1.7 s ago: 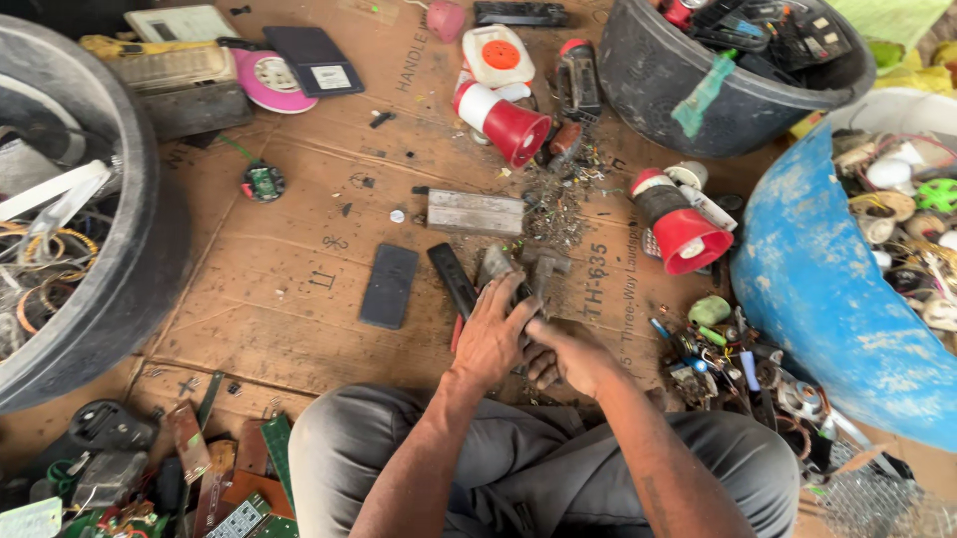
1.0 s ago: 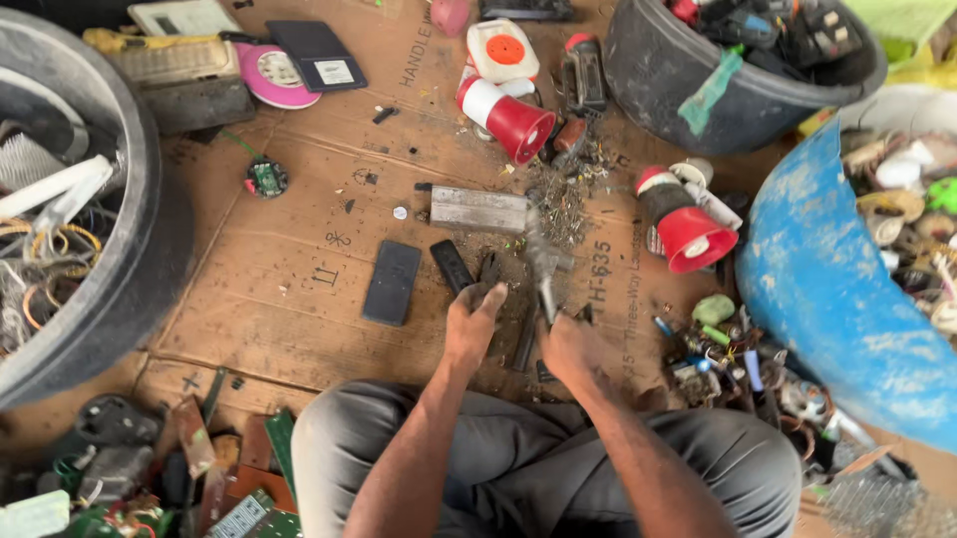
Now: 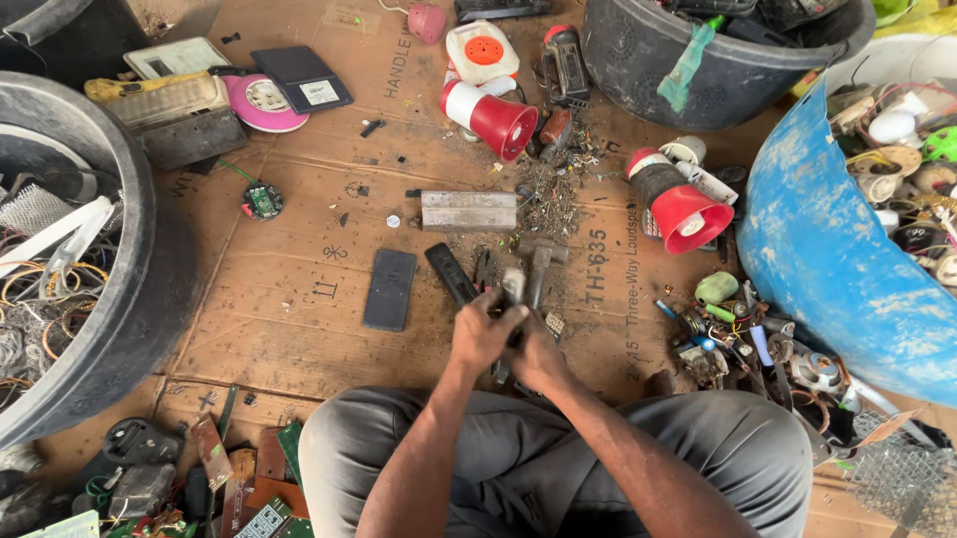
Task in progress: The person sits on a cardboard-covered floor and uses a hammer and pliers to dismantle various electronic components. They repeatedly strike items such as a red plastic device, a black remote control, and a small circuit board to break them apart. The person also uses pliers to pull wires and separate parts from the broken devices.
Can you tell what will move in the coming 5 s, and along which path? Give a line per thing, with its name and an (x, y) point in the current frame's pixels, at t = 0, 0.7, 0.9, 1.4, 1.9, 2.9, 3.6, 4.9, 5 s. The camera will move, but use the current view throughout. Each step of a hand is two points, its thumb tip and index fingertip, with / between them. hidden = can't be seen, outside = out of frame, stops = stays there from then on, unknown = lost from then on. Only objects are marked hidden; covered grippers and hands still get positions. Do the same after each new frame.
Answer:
black remote control: (450, 275) (450, 275) (450, 275) (450, 275) (450, 275) (450, 275) (487, 266) (557, 274) (540, 258)
grey remote control casing: (511, 302) (502, 325) (486, 311) (541, 339) (470, 297) (517, 327) hidden hidden hidden
long green and tan circuit board: (495, 306) (506, 325) (514, 322) (591, 277) (581, 277) (156, 507) stops
left hand: (522, 310)/(507, 302) (496, 296)/(498, 300) (472, 297)/(471, 288) (543, 346)/(537, 329) (471, 301)/(466, 285) (503, 286)/(515, 295) (500, 280)/(494, 292) (494, 279)/(492, 280) (498, 276)/(500, 280)
right hand: (505, 343)/(508, 314) (512, 324)/(506, 319) (523, 321)/(513, 315) (592, 284)/(599, 266) (584, 285)/(585, 272) (530, 320)/(537, 301) (535, 299)/(536, 294) (551, 304)/(569, 307) (540, 315)/(560, 315)

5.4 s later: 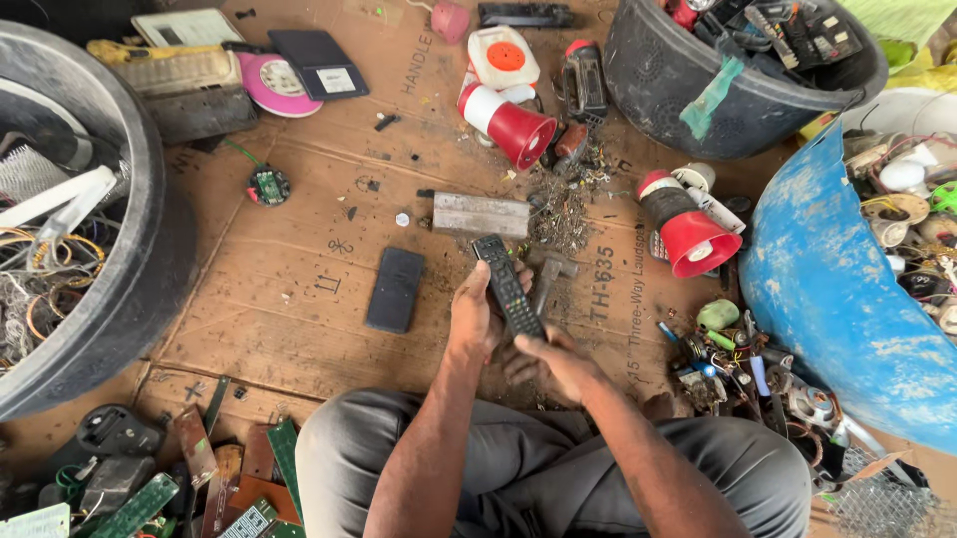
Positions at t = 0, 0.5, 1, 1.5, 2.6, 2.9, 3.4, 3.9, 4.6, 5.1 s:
black remote control: (508, 290) (554, 294) (519, 307) (530, 328) (531, 339) (482, 313) (517, 307) (705, 294) (537, 283) (509, 290)
light green remote circuit board: hidden hidden hidden hidden hidden (497, 326) (583, 313) (682, 299) (536, 280) (521, 278)
left hand: (484, 263)/(510, 259) (479, 277)/(485, 278) (517, 282)/(514, 275) (517, 285)/(506, 288) (519, 308)/(527, 276) (426, 268)/(427, 281) (390, 260)/(395, 264) (449, 265)/(451, 274) (475, 271)/(472, 272) (497, 275)/(478, 254)
right hand: (516, 342)/(515, 330) (574, 316)/(584, 310) (513, 335)/(527, 314) (536, 308)/(522, 314) (532, 341)/(524, 338) (500, 342)/(502, 344) (520, 335)/(531, 327) (612, 289)/(613, 281) (536, 307)/(542, 305) (524, 308)/(519, 305)

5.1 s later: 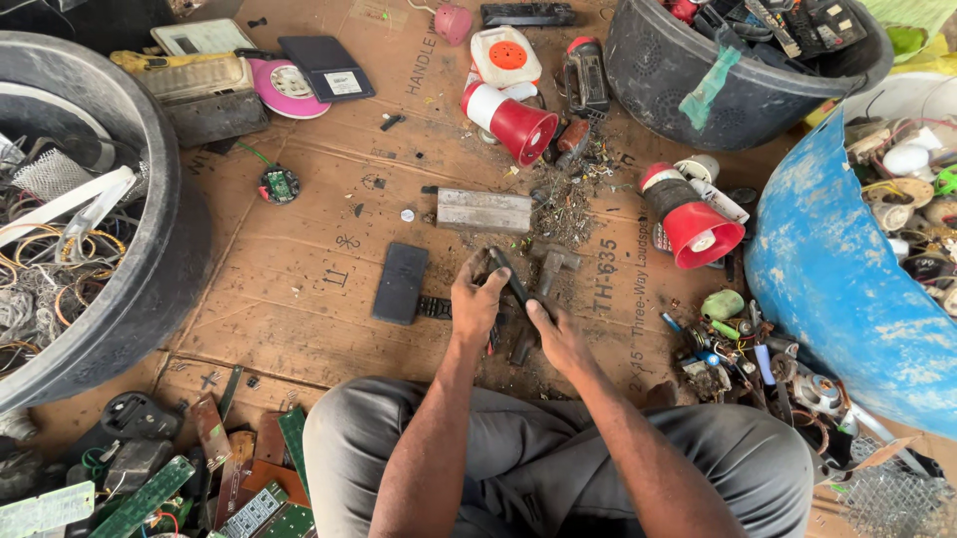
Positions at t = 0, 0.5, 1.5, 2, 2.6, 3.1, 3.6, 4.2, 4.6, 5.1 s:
black remote control: (517, 287) (516, 282) (528, 305) (553, 294) (427, 333) (498, 309) (811, 15) hidden hidden hidden
light green remote circuit board: (529, 275) (512, 273) (521, 299) (411, 281) hidden hidden hidden hidden hidden hidden
left hand: (504, 271)/(487, 252) (524, 301)/(508, 263) (506, 303)/(513, 303) (388, 307)/(377, 284) (210, 449)/(185, 428) (477, 293)/(483, 279) (467, 260)/(463, 251) (464, 261)/(462, 251) (354, 219)/(352, 220) (272, 190)/(248, 183)
right hand: (532, 304)/(528, 301) (537, 302)/(523, 308) (542, 314)/(547, 308) (559, 300)/(550, 301) (460, 335)/(456, 318) (507, 324)/(505, 311) outside (503, 295)/(519, 302) (498, 304)/(502, 288) (508, 299)/(500, 283)

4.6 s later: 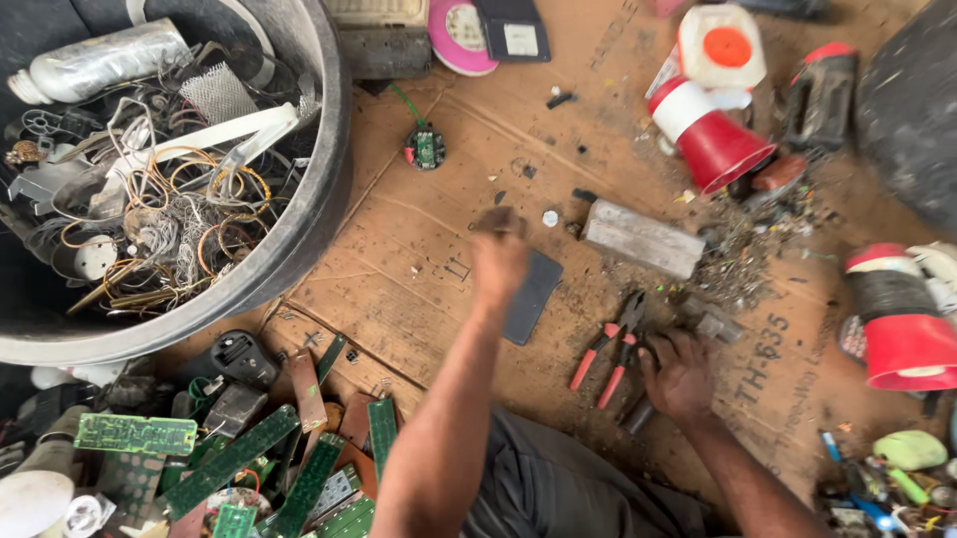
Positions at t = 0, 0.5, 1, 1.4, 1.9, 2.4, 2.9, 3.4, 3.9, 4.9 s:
red-handled pliers: (615, 344) (615, 344) (615, 344) (619, 352) (735, 437) (654, 458) (665, 452) (639, 423) (715, 406) (684, 406)
round black and red device with green circuit board: (425, 148) (441, 146) (624, 304) (612, 344) (603, 328) (635, 374) (605, 334) (604, 347) (620, 338) (621, 339)
left hand: (516, 216)/(512, 213) (429, 144)/(408, 131) (593, 275)/(594, 263) (590, 291)/(588, 272) (575, 265)/(589, 260) (610, 309)/(621, 311) (602, 291)/(595, 296) (582, 330)/(585, 304) (601, 355)/(602, 307) (604, 360)/(601, 318)
right hand: (643, 353)/(653, 337) (659, 354)/(657, 334) (642, 357)/(647, 339) (606, 375)/(626, 348) (704, 463)/(691, 402) (617, 477)/(610, 452) (617, 456)/(615, 433) (605, 437)/(608, 432) (649, 418)/(660, 402) (647, 421)/(652, 410)

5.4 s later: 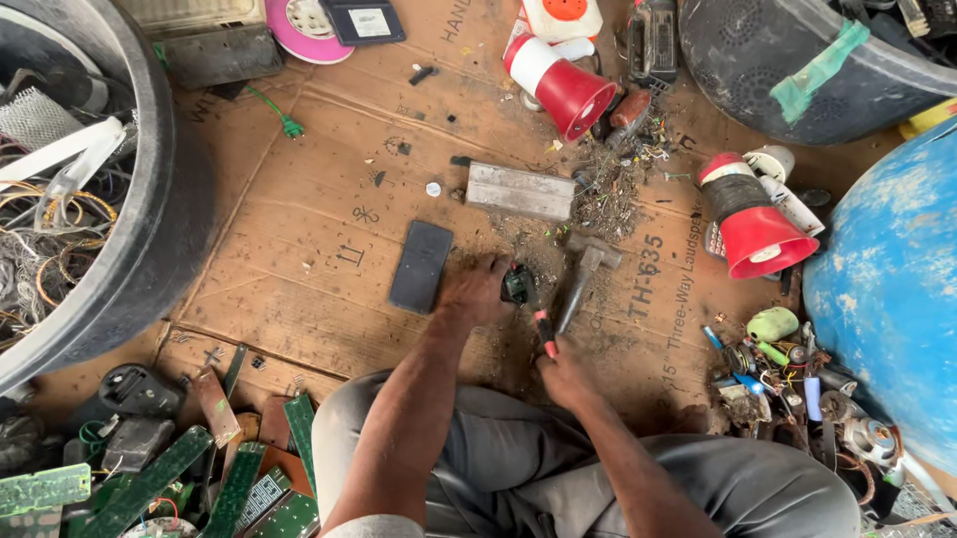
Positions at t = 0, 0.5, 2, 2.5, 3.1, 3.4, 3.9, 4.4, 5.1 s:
red-handled pliers: (541, 318) (561, 302) (537, 318) (547, 317) (618, 315) (571, 313) (602, 319) (575, 306) (681, 418)
round black and red device with green circuit board: (516, 284) (512, 284) (512, 285) (510, 281) (514, 288) (519, 295) (519, 295) (526, 300) (569, 314)
left hand: (509, 313)/(503, 256) (516, 314)/(501, 263) (506, 311)/(512, 253) (501, 313)/(510, 255) (510, 311)/(509, 255) (510, 305)/(512, 258) (509, 313)/(511, 261) (507, 324)/(521, 266) (558, 348)/(580, 283)
right hand: (545, 358)/(548, 346) (552, 348)/(557, 332) (539, 358)/(542, 351) (553, 358)/(552, 344) (578, 355)/(582, 347) (570, 369)/(574, 359) (569, 358)/(573, 347) (562, 352)/(567, 342) (586, 320)/(586, 300)

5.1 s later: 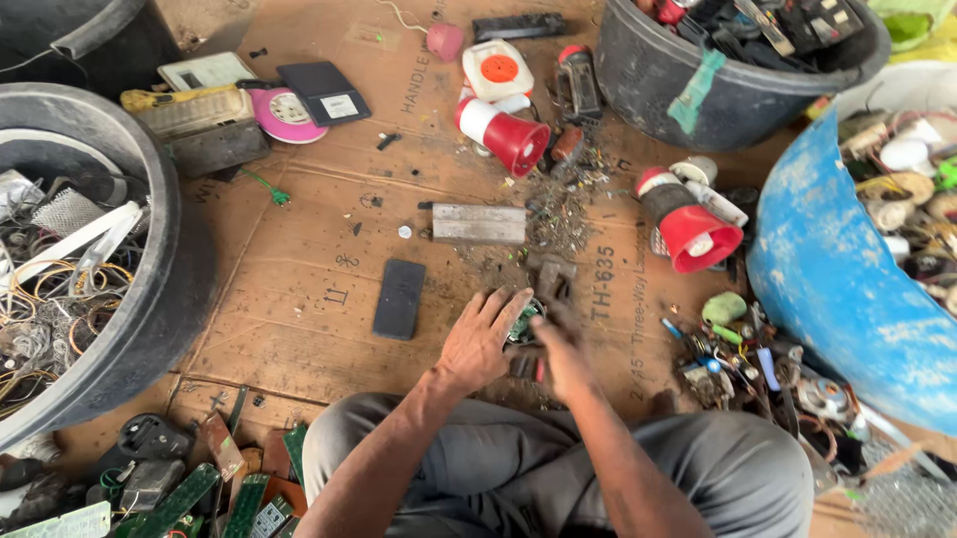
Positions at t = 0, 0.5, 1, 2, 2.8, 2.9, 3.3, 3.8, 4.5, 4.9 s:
red-handled pliers: (541, 356) (541, 356) (541, 356) (542, 326) (465, 369) (473, 370) (477, 367) (481, 364) (505, 337) (490, 359)
round black and red device with green circuit board: (523, 320) (466, 301) (476, 317) (450, 300) (442, 305) (448, 310) (444, 307) (446, 309) (453, 305) (443, 309)
left hand: (516, 349)/(522, 288) (451, 288)/(474, 279) (463, 295)/(486, 288) (433, 273)/(456, 270) (441, 288)/(455, 283) (452, 295)/(464, 290) (430, 285)/(445, 281) (443, 289)/(455, 284) (440, 285)/(449, 275) (440, 291)/(457, 284)
right hand: (540, 324)/(540, 308) (506, 335)/(501, 331) (470, 350)/(482, 305) (552, 348)/(563, 348) (499, 420)/(475, 374) (502, 418)/(477, 382) (497, 421)/(482, 381) (499, 410)/(481, 377) (504, 397)/(495, 365) (509, 411)/(472, 377)

